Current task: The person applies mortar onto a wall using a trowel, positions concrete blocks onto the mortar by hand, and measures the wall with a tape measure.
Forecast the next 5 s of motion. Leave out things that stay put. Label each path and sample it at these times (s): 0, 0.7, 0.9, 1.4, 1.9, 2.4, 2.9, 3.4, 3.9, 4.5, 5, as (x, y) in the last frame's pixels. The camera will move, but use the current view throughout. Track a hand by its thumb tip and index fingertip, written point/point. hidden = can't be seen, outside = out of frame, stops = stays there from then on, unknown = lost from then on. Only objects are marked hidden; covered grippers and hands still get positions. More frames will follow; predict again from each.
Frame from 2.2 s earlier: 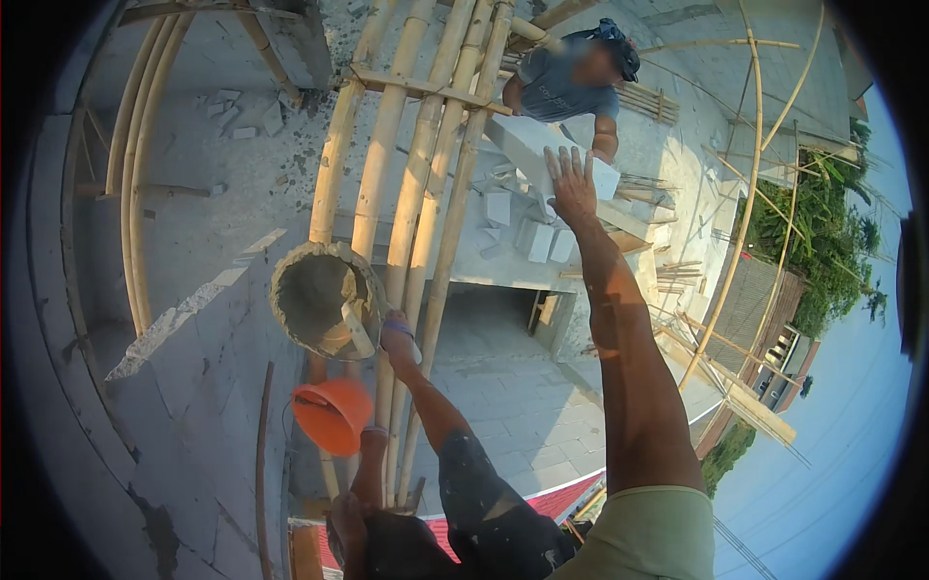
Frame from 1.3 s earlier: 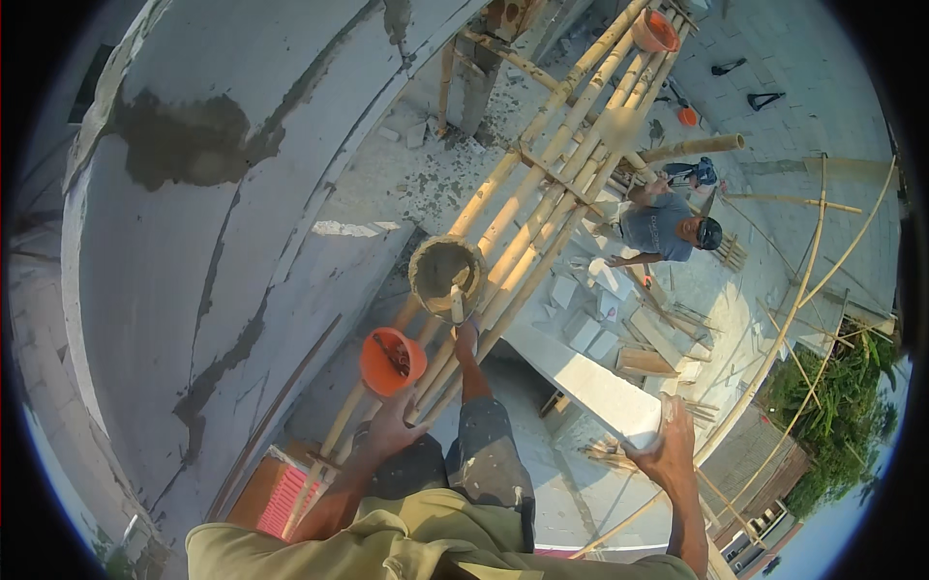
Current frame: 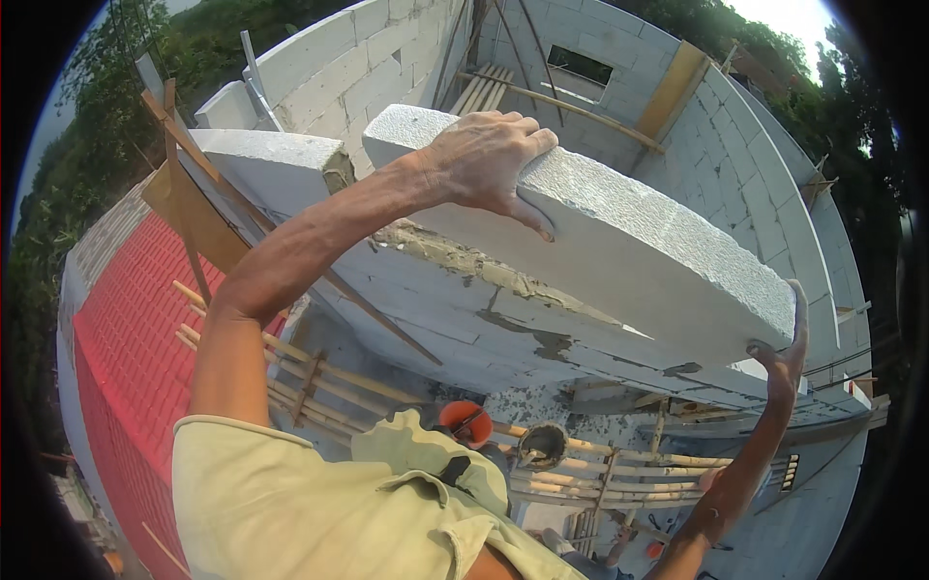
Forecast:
white concrete block: (602, 239) (537, 231) (526, 232) (520, 236) (529, 242) (525, 242) (521, 244) (502, 234) (507, 235) (537, 244) (529, 237)
left hand: (537, 227)/(544, 141) (497, 243)/(482, 181) (490, 245)/(472, 183) (480, 239)/(473, 173) (469, 239)/(474, 174) (474, 244)/(476, 171) (488, 249)/(485, 182) (488, 252)/(487, 183) (466, 246)/(475, 177) (459, 238)/(479, 173) (465, 233)/(473, 174)
right hand: (748, 346)/(790, 280) (665, 306)/(681, 252) (658, 303)/(674, 251) (652, 301)/(672, 249) (647, 302)/(674, 252) (648, 306)/(678, 255) (676, 292)/(691, 252) (661, 184)/(664, 222) (753, 187)/(744, 229) (731, 310)/(717, 327) (789, 217)/(773, 250)

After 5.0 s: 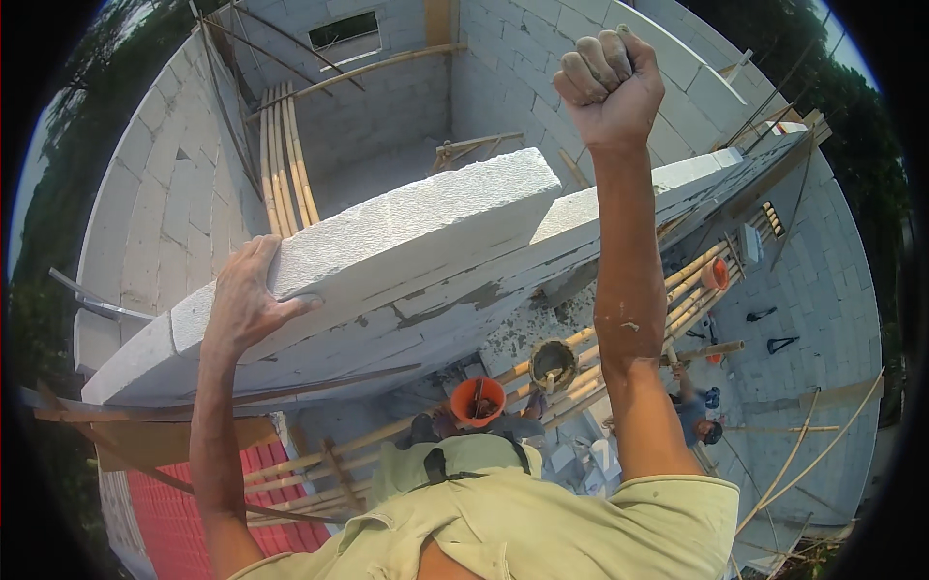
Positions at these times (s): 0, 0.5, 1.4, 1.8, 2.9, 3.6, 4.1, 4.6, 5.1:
white concrete block: (374, 249) (362, 260) (398, 242) stops
mortar-caked orange bucket: (553, 365) (553, 365) (553, 365) (553, 365) (558, 359) (579, 346) (599, 343) (564, 330) (550, 353)
mortar trowel: (552, 377) (552, 377) (552, 377) (552, 377) (557, 374) (561, 380) (582, 396) (637, 274) (568, 205)
left hand: (315, 303)/(279, 244) (340, 302)/(300, 252) (307, 314)/(285, 242) (360, 296)/(318, 213) (533, 372)/(528, 369) (541, 358)/(536, 356) (560, 348)/(555, 347) (526, 347)/(524, 338) (514, 386)/(506, 378)
right hand: (626, 33)/(629, 78) (424, 97)/(459, 131) (560, 392)/(560, 405) (584, 405)/(584, 414) (548, 378)/(550, 380) (560, 396)/(560, 391) (593, 401)/(583, 409) (668, 294)/(648, 294) (608, 213)/(604, 206)

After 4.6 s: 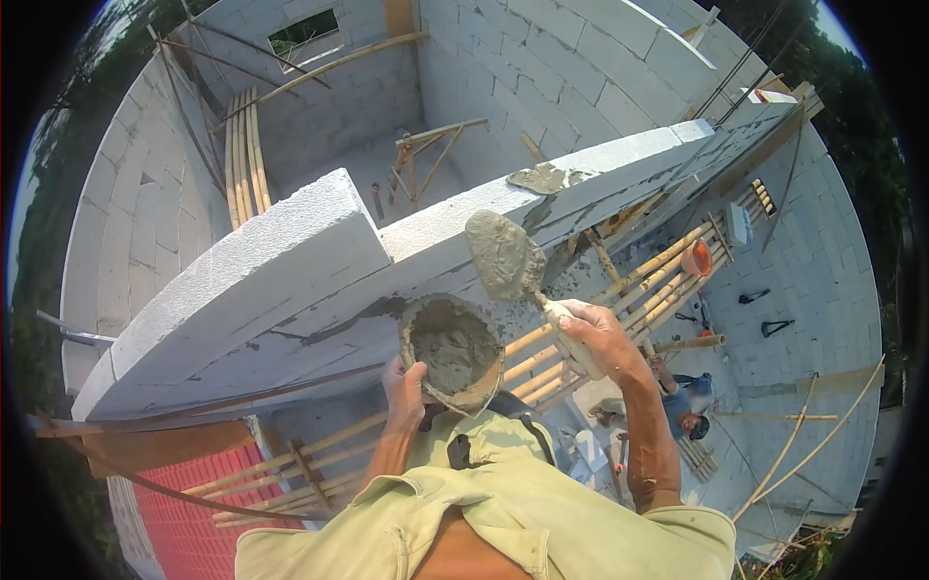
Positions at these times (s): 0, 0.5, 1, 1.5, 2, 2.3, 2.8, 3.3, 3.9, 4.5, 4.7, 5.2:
mortar-caked orange bucket: (451, 349) (445, 371) (493, 339) (507, 310) (457, 343) (453, 345) (530, 292) (550, 284) (524, 321) (539, 309) (558, 289) (597, 268)
mortar trowel: (528, 287) (445, 208) (534, 290) (535, 323) (508, 182) (531, 172) (536, 328) (577, 180) (553, 165) (604, 174) (586, 277) (594, 294)
left hand: (425, 362)/(424, 352) (417, 401)/(409, 393) (449, 368)/(446, 372) (457, 333)/(453, 334) (430, 363)/(425, 360) (430, 358)/(424, 360) (493, 325)/(485, 330) (487, 316)/(482, 313) (463, 349)/(459, 347) (481, 329)/(477, 306) (503, 312)/(501, 316) (520, 294)/(517, 291)
right hand: (563, 316)/(548, 310) (497, 213)/(494, 204) (583, 303)/(572, 285) (568, 321)/(556, 332) (552, 193)/(542, 173) (573, 203)/(564, 177) (548, 334)/(550, 341) (618, 196)/(603, 197) (591, 181)/(585, 169) (641, 208)/(635, 182) (615, 294)/(611, 279) (620, 304)/(607, 316)

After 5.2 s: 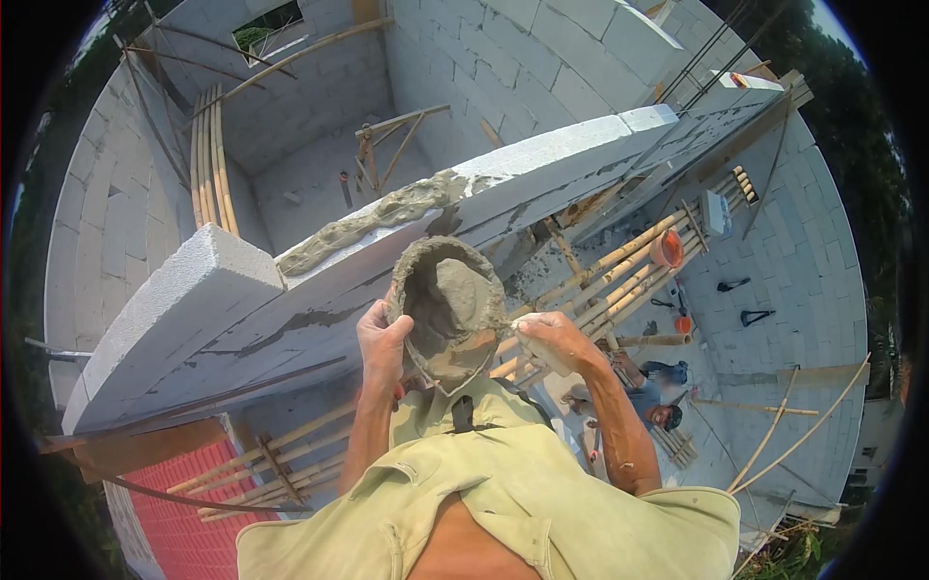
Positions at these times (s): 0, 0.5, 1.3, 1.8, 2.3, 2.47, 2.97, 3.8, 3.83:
mortar-caked orange bucket: (447, 307) (418, 328) (450, 311) (436, 322) (415, 351) (418, 350) (466, 312) (447, 338) (447, 339)
mortar trowel: (491, 315) (503, 152) (483, 326) (546, 163) (543, 142) (553, 139) (489, 317) (562, 125) (562, 120)
left hand: (408, 316)/(404, 313) (390, 339)/(384, 336) (428, 328)/(420, 334) (407, 331)/(401, 332) (385, 370)/(375, 354) (390, 368)/(376, 340) (447, 330)/(443, 333) (419, 360)/(410, 333) (417, 362)/(408, 335)
right hand: (523, 324)/(515, 333) (543, 160)/(537, 141) (497, 328)/(501, 339) (585, 194)/(576, 186) (580, 159)/(574, 142) (588, 158)/(581, 139) (510, 317)/(518, 311) (596, 142)/(589, 124) (598, 145)/(591, 123)

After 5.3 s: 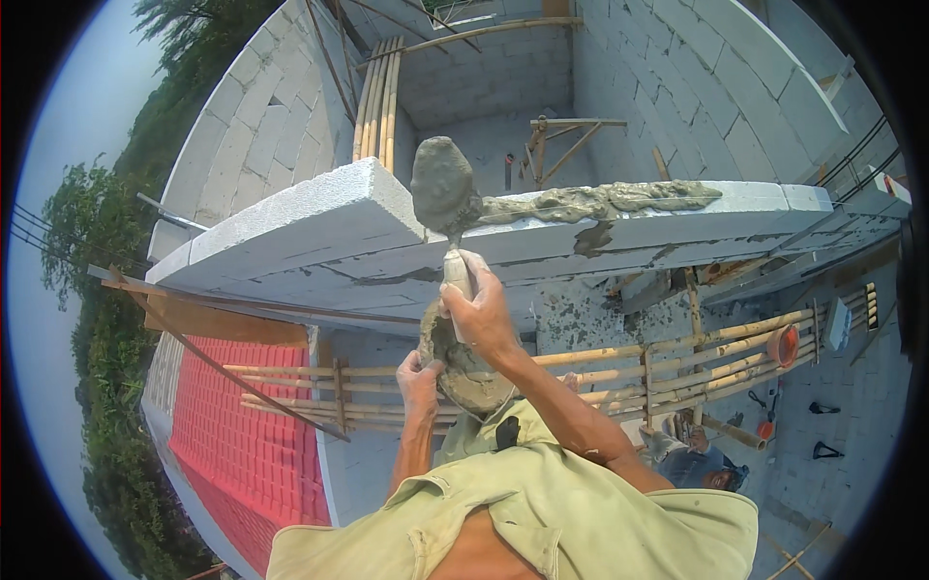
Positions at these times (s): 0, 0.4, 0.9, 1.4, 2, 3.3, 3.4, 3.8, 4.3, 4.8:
mortar-caked orange bucket: (464, 362) (446, 368) (442, 357) (423, 362) (428, 357) (558, 357) (564, 360) (625, 355) (673, 344) (673, 357)
mortar trowel: (449, 217) (390, 230) (407, 230) (409, 224) (368, 210) (563, 377) (571, 378) (637, 364) (682, 354) (681, 367)
left hand: (441, 359)/(433, 357) (408, 383)/(405, 378) (408, 369)/(405, 364) (402, 368)/(393, 370) (405, 359)/(399, 360) (518, 358)/(519, 351) (526, 363)/(522, 358) (588, 360)/(578, 352) (638, 369)/(633, 368) (576, 369)/(572, 359)
right hand: (447, 284)/(451, 259) (375, 289)/(398, 263) (372, 278)/(401, 259) (400, 262)/(413, 254) (351, 267)/(373, 239) (581, 404)/(587, 402) (590, 415)/(597, 414) (588, 438)/(588, 440) (589, 446)/(590, 444) (577, 431)/(577, 432)

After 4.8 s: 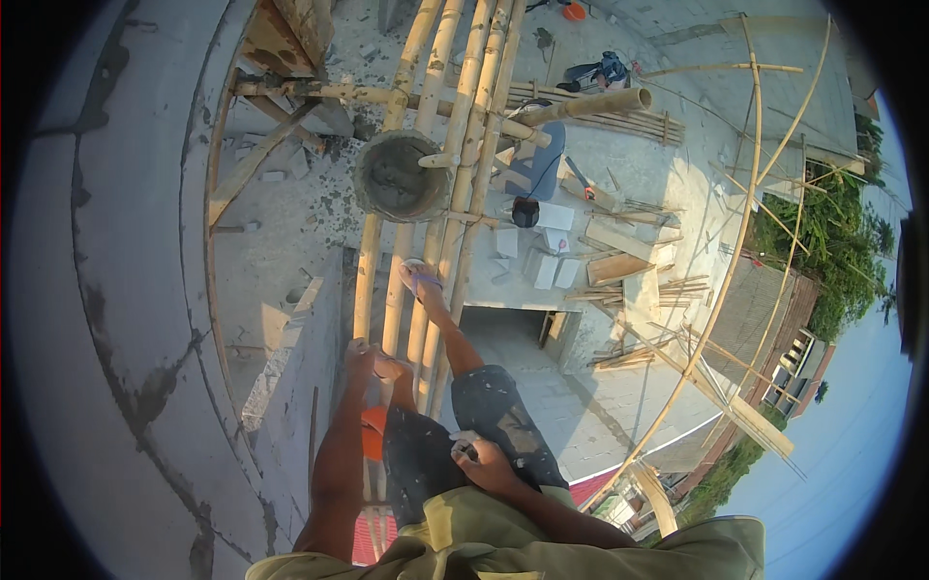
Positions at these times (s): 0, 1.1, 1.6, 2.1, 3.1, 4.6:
white concrete block: hidden (531, 218) (531, 218) (554, 214) outside hidden
left hand: (375, 340)/(362, 334) (337, 444)/(336, 439) (349, 449)/(347, 444) (327, 459)/(322, 454) (452, 496)/(424, 430) unknown
right hand: (455, 451)/(457, 436) (525, 342)/(540, 321) (557, 291)/(591, 257) (539, 248)/(559, 208) outside/(701, 538) unknown

